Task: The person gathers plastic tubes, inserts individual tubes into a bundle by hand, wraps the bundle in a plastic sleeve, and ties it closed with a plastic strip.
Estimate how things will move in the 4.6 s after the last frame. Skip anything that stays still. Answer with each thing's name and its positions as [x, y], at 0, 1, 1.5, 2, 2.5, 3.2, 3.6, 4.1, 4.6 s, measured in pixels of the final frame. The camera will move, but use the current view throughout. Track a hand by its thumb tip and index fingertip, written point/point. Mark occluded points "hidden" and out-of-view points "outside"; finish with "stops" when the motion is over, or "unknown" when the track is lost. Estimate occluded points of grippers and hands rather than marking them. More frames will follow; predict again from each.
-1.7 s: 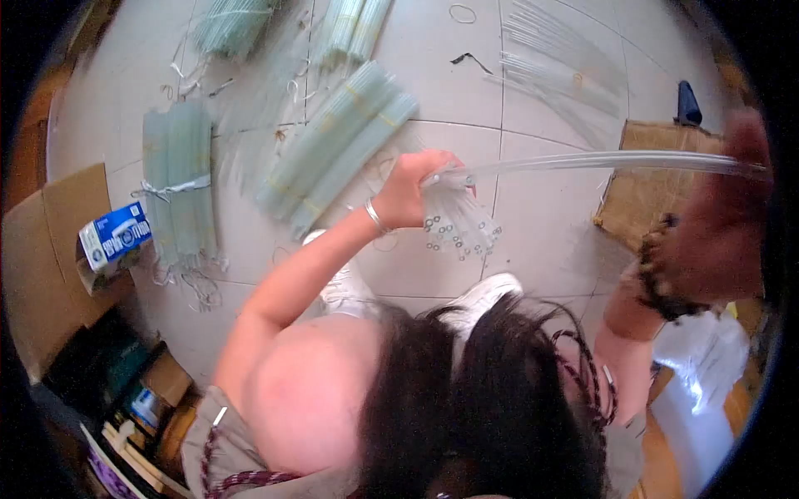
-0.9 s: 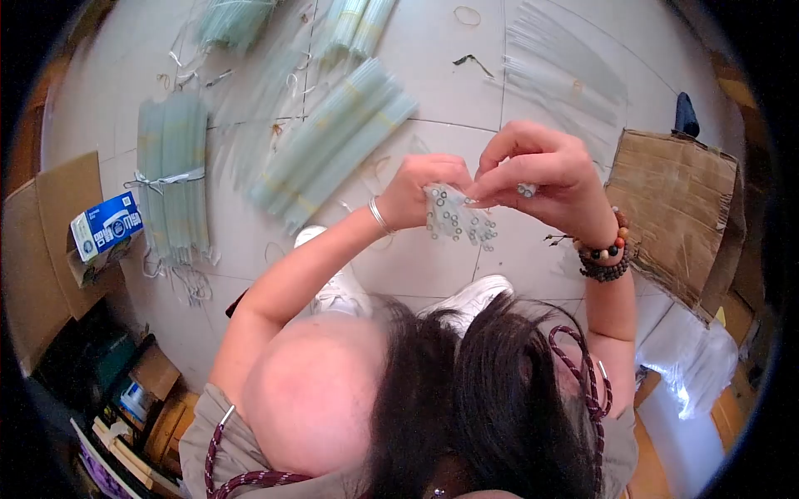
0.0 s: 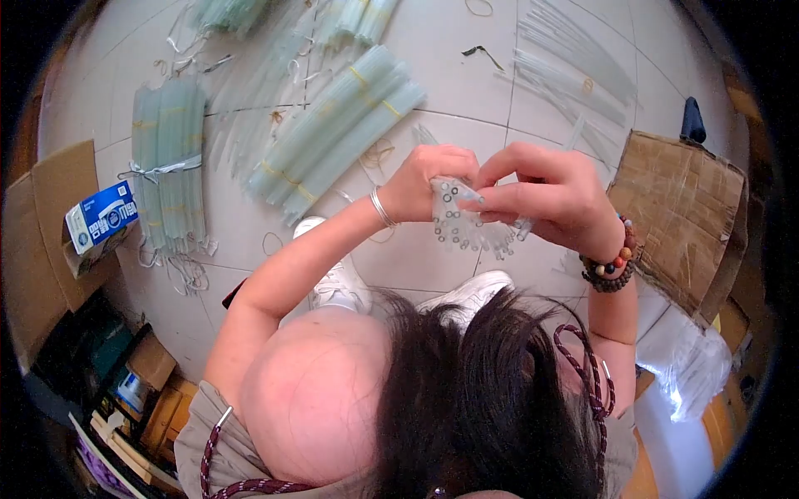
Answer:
bundle of clear plastic tubes: [463, 212] [469, 220] [468, 235] [466, 243] [467, 241] [467, 231] [454, 189] [459, 180] [469, 180]
few clear plastic tubes: [519, 225] [690, 182] [531, 175] [537, 189] [545, 191] [595, 168] [678, 216] [658, 196] [621, 193]
left hand: [475, 204]/[471, 188] [476, 213]/[483, 205] [467, 229]/[478, 214] [453, 234]/[480, 226] [448, 237]/[476, 228] [456, 233]/[477, 222] [468, 199]/[475, 186] [473, 188]/[478, 177] [477, 186]/[482, 172]

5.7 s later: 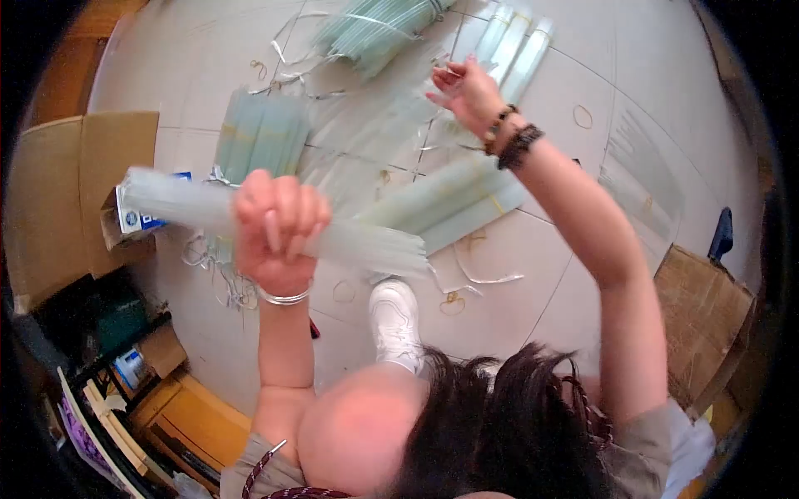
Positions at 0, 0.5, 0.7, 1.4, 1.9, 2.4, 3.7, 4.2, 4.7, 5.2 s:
bundle of clear plastic tubes: [281, 222] [447, 190] [549, 250] [612, 352] [599, 347] [579, 360] [655, 380] [623, 317] [631, 313] [609, 321]
left hand: [231, 202]/[264, 232] [424, 159]/[434, 194] [567, 235]/[557, 250] [592, 375]/[618, 356] [599, 365]/[616, 344] [589, 365]/[596, 352] [610, 353]/[633, 340] [594, 297]/[607, 277] [612, 299]/[621, 279] [599, 303]/[607, 288]
right hand: [469, 56]/[442, 65] [491, 265]/[482, 199] [541, 301]/[556, 262] [615, 366]/[617, 357] [605, 363]/[616, 358] [599, 369]/[592, 367] [642, 368]/[653, 363] [604, 304]/[630, 293] [614, 315]/[638, 300] [603, 339]/[636, 294]

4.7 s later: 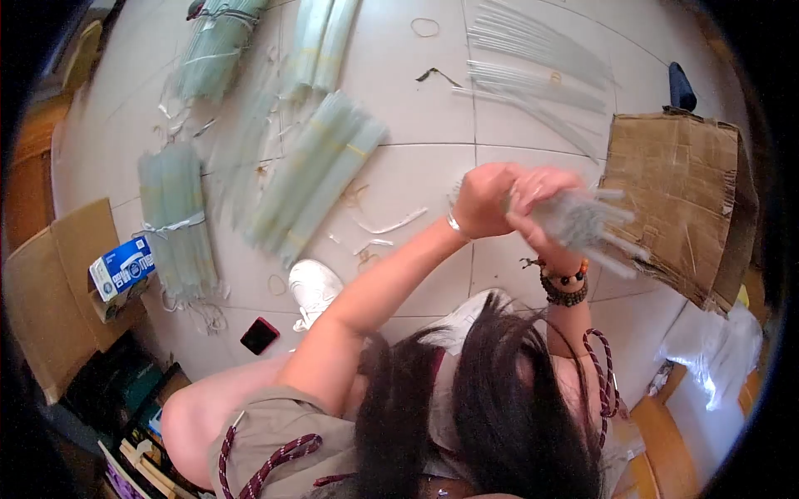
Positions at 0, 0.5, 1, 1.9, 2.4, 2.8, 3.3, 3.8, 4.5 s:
bundle of clear plastic tubes: [553, 212] [503, 233] [524, 222] [525, 249] [524, 237] [406, 122] [542, 178] [452, 129] [375, 119]
thin rubber band: [424, 27] [424, 27] [424, 27] [424, 27] [424, 27] [424, 27] [424, 27] [424, 27] [437, 75]
left hand: [532, 203]/[528, 173] [511, 215]/[507, 190] [518, 213]/[506, 176] [511, 212]/[503, 191] [524, 215]/[514, 187] [448, 118]/[438, 106] [550, 221]/[547, 213] [479, 175]/[467, 169] [421, 155]/[414, 142]
right hand: [504, 222]/[532, 186] [470, 262]/[480, 174] [497, 275]/[512, 160] [563, 369]/[545, 164] [564, 322]/[559, 155] [482, 239]/[459, 231] [593, 153]/[587, 145] [435, 106]/[428, 102] [451, 63]/[451, 72]

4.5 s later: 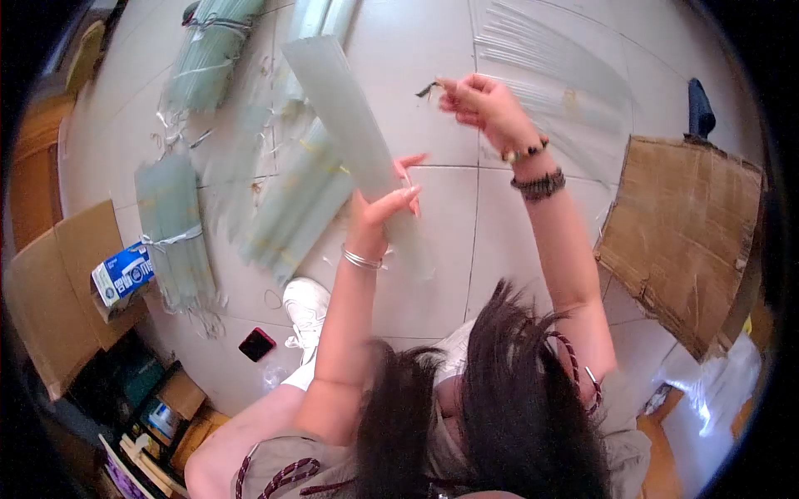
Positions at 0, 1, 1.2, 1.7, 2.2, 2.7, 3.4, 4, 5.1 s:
bundle of clear plastic tubes: [362, 150] [503, 228] [499, 224] [534, 205] [526, 222] [533, 179] [402, 207] [268, 221] [337, 220]
thin rubber band: [436, 95] [576, 282] [564, 298] [561, 308] [608, 288] [655, 263] hidden hidden hidden
yellow rubber band: [363, 285] [363, 285] [363, 285] [363, 285] [363, 285] [363, 285] [363, 285] [363, 285] [379, 244]
left hand: [411, 192]/[406, 175] [515, 267]/[519, 256] [512, 275]/[523, 257] [508, 257]/[503, 244] [480, 253]/[484, 237] [479, 221]/[486, 195] [360, 300]/[359, 271] [299, 288]/[290, 264] [352, 297]/[355, 260]
right hand: [450, 83]/[451, 93] [568, 297]/[546, 234] [605, 291]/[570, 211] [574, 393]/[578, 342] [605, 294]/[625, 200] [674, 265]/[640, 172] [539, 211]/[541, 171] [346, 260]/[348, 254] [384, 247]/[379, 221]

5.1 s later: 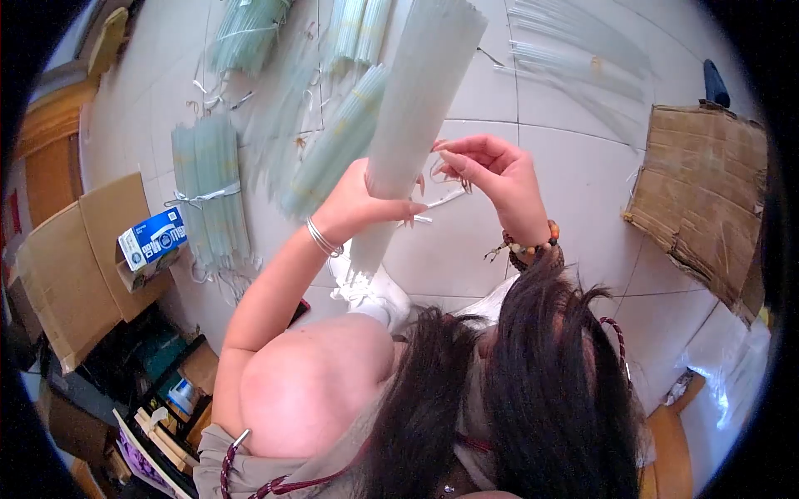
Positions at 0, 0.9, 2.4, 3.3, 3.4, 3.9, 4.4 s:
bundle of clear plastic tubes: [406, 137] [365, 119] [435, 158] [432, 176] [428, 174] [444, 230] [426, 260]
tube bundle with yellow bands: [331, 137] [331, 137] [331, 137] [334, 118] [319, 130] [336, 218] [324, 240]
yellow rubber band: [441, 168] [528, 178] hidden hidden hidden hidden hidden
left hand: [418, 211]/[420, 179] [389, 213]/[390, 183] [387, 203]/[398, 161] [332, 139]/[322, 118] [316, 161]/[309, 138] [332, 212]/[328, 190] [336, 220]/[326, 195]
right hand: [453, 157]/[446, 138] [611, 167]/[509, 125] [398, 234]/[403, 142] [410, 204]/[416, 198] [402, 212]/[408, 206] [397, 254]/[396, 224] [393, 262]/[397, 229]

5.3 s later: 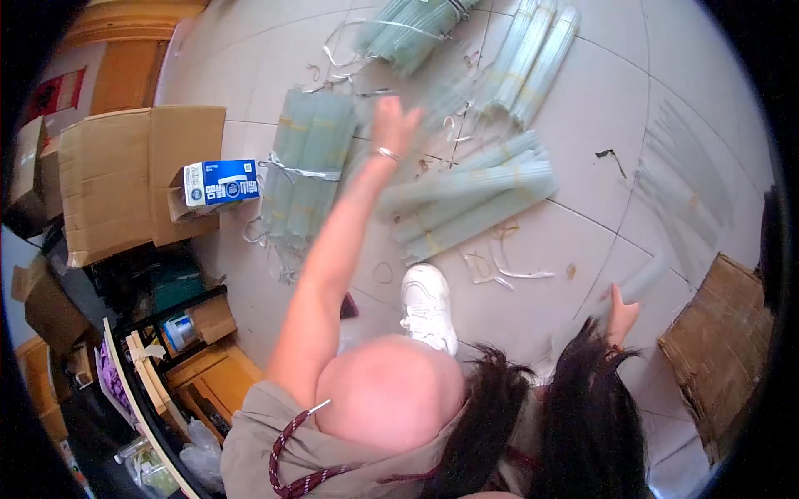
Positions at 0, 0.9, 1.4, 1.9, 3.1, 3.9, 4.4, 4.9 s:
bunch of loose greenish tubes: [418, 119] [427, 123] [428, 120] [410, 116] [684, 295] [617, 298] [644, 227] [413, 170]
left hand: [426, 111]/[398, 101] [438, 172]/[402, 118] [431, 170]/[401, 116] [390, 144]/[383, 127] [625, 274]/[650, 238] [603, 287]/[618, 259] [624, 270]/[624, 242] [443, 226]/[445, 212]
right hand: [615, 285]/[626, 290] [618, 284]/[633, 290] [619, 283]/[633, 289] [620, 281]/[635, 289] [612, 254]/[641, 254] [572, 306]/[623, 237] [619, 206]/[637, 195] [495, 71]/[445, 71]

